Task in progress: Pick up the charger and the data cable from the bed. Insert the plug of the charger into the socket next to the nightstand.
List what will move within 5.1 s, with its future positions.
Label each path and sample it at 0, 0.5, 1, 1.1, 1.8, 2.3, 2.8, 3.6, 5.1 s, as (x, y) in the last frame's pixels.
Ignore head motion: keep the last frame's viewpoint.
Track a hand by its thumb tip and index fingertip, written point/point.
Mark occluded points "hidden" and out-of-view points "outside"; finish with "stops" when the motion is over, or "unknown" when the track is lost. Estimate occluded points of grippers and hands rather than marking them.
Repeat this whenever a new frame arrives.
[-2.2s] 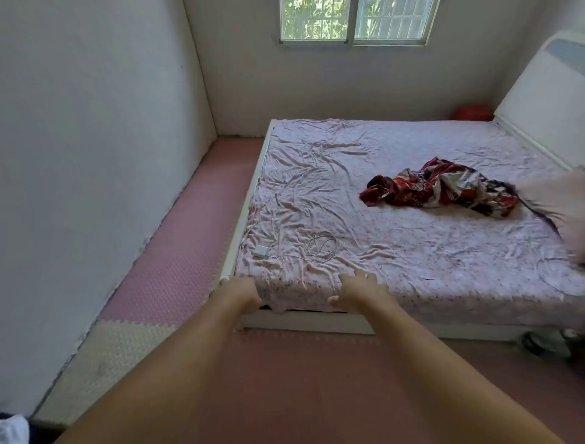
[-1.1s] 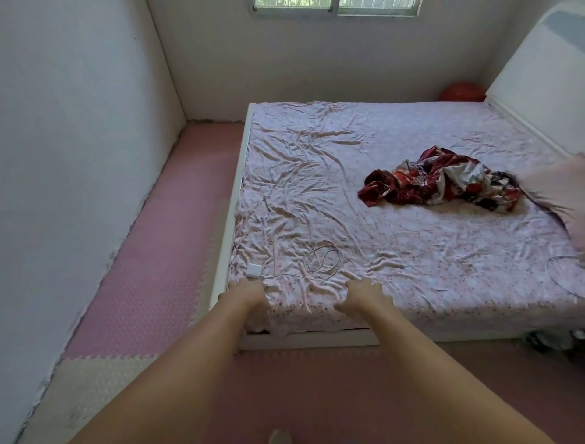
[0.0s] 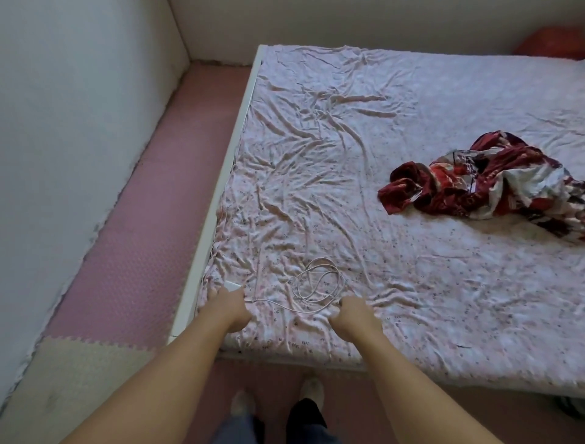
white charger block: (232, 287) (232, 287) (232, 287) (232, 287) (230, 287) (228, 287) (239, 282) (328, 257) outside
white data cable: (317, 287) (317, 287) (317, 287) (317, 287) (316, 279) (315, 274) (315, 278) (418, 328) hidden
left hand: (245, 312)/(240, 294) (238, 292)/(238, 282) (244, 297)/(240, 284) (243, 295)/(238, 284) unknown
right hand: (335, 317)/(341, 308) (317, 301)/(330, 290) (319, 293)/(339, 300) (321, 294)/(341, 303) unknown

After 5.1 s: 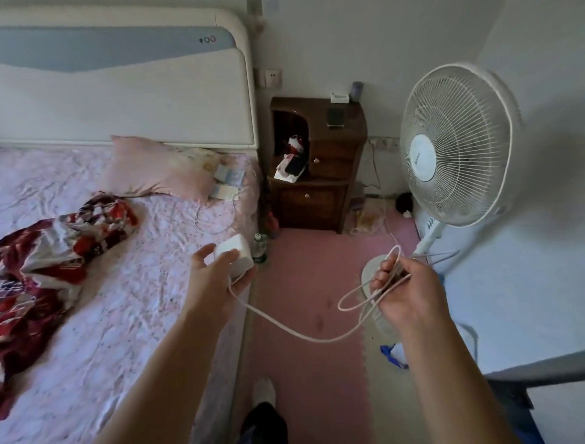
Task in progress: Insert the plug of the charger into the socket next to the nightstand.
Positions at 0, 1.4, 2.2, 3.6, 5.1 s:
white charger block: (235, 255) (273, 111) (268, 79) (279, 65) (274, 76)
white data cable: (377, 291) (346, 124) (323, 90) (319, 71) (304, 82)
left hand: (237, 253)/(220, 242) (275, 113)/(263, 108) (270, 81)/(262, 78) (281, 68)/(273, 66) (273, 78)/(270, 75)
right hand: (390, 259)/(390, 258) (354, 114)/(350, 107) (331, 82)/(326, 78) (322, 68)/(318, 67) (307, 82)/(303, 81)

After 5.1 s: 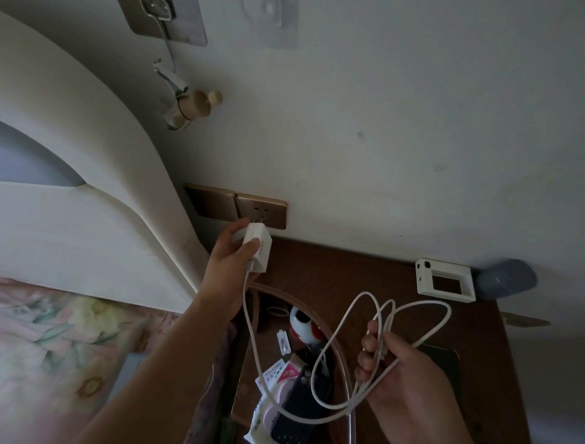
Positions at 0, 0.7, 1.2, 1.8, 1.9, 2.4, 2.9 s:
white charger block: (258, 246) (257, 234) (258, 233) (259, 227) stops
white data cable: (366, 357) (354, 354) (349, 354) (350, 352) (350, 353) (364, 359) (395, 357)
left hand: (257, 240)/(250, 219) (259, 230)/(253, 213) (258, 227)/(254, 215) (262, 216)/(254, 211) (262, 217)/(253, 213) (260, 215)/(253, 212) (260, 223)/(250, 208)
right hand: (371, 326)/(359, 323) (358, 328)/(347, 325) (354, 329)/(342, 328) (354, 329)/(342, 327) (356, 331)/(342, 329) (369, 340)/(357, 335) (400, 343)/(387, 338)

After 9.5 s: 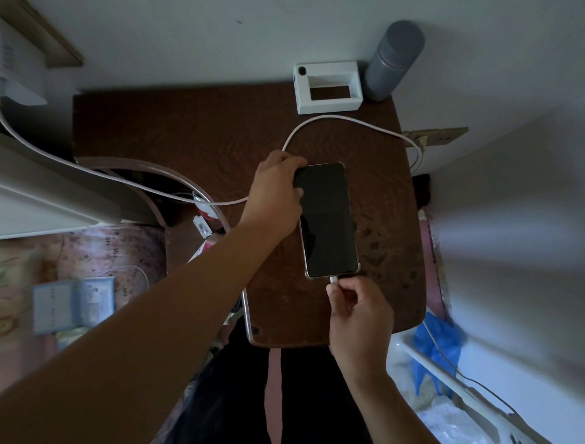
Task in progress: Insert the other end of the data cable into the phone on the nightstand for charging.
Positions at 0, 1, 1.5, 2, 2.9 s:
left hand: (296, 186)/(304, 156) (295, 188)/(304, 157) (289, 190)/(304, 155) (287, 189)/(306, 155) (290, 212)/(299, 181)

